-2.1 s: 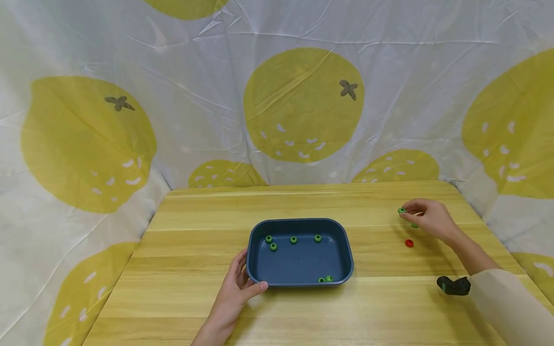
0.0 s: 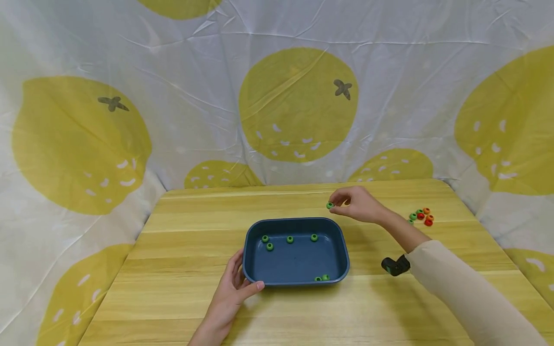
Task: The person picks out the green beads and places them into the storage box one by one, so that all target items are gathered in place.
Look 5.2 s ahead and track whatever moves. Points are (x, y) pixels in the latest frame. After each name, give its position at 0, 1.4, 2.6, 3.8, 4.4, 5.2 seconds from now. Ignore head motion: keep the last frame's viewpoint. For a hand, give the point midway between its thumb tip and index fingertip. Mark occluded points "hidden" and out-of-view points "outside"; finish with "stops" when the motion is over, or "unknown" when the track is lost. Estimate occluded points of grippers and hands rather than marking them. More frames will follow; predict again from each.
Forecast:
green bead: (330, 205) (278, 213) (276, 243) stops
right hand: (325, 209) (272, 216) (312, 207) (359, 193) (381, 195) (396, 213)

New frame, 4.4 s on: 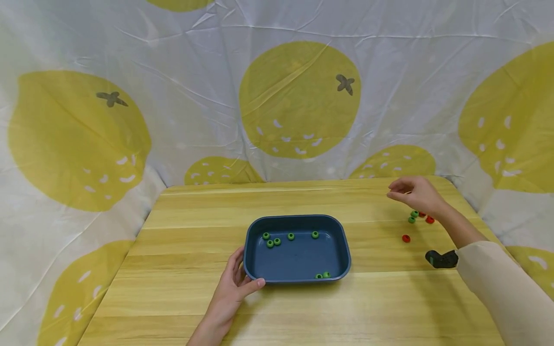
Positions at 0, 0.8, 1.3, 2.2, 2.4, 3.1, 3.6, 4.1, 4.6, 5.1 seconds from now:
green bead: (411, 220) (411, 220) (411, 220) (410, 219) (409, 217) (390, 208) (376, 206) (357, 205) (338, 204) (321, 204)
right hand: (383, 193) (398, 211) (402, 219) (402, 221) (400, 217) (383, 211) (368, 209) (349, 209) (331, 208) (312, 208)

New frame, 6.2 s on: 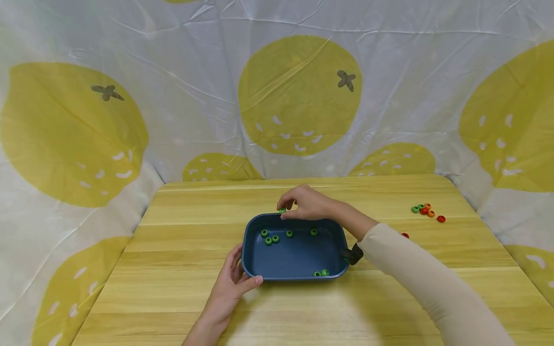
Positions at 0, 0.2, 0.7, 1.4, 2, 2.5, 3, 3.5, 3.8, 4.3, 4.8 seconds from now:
green bead: (282, 210) (276, 214) (271, 235) stops
right hand: (274, 215) (267, 218) (265, 219) (287, 213) (312, 207) (339, 198) (368, 192) (386, 192) (400, 195) (411, 206) (414, 208)

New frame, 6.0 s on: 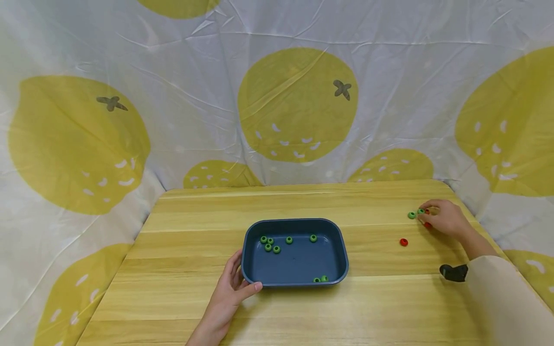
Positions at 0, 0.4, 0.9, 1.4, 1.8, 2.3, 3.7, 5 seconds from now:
green bead: (421, 211) (415, 205) (397, 201) (379, 203) (365, 205) (341, 207) (287, 221) (279, 237)
right hand: (414, 212) (408, 207) (391, 203) (373, 206) (359, 209) (336, 210) (280, 224) (305, 218)

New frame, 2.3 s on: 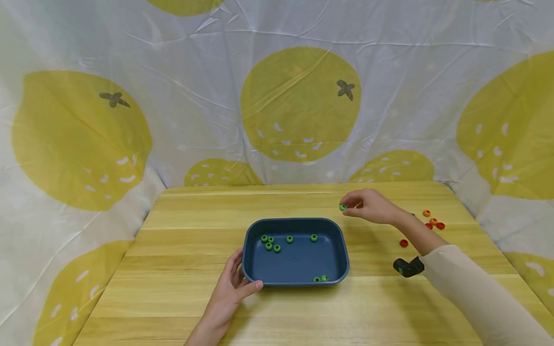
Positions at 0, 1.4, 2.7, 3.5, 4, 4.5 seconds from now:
green bead: (343, 207) (288, 220) (280, 236) stops
right hand: (337, 210) (281, 223) (306, 217) (341, 208) (365, 203) (385, 202)

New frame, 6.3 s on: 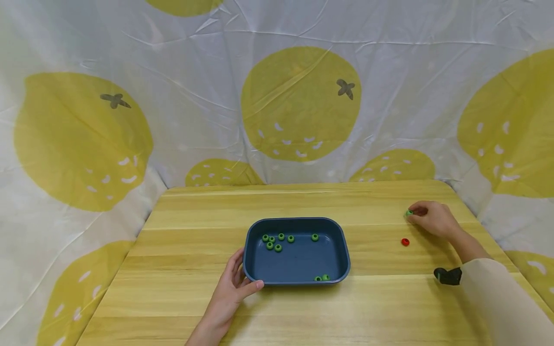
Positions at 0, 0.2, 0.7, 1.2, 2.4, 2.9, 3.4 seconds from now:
green bead: (409, 213) (406, 211) (384, 205) (361, 206) (319, 211) (305, 216) (296, 233)
right hand: (402, 215) (399, 212) (378, 207) (355, 208) (313, 215) (299, 220) (294, 218)

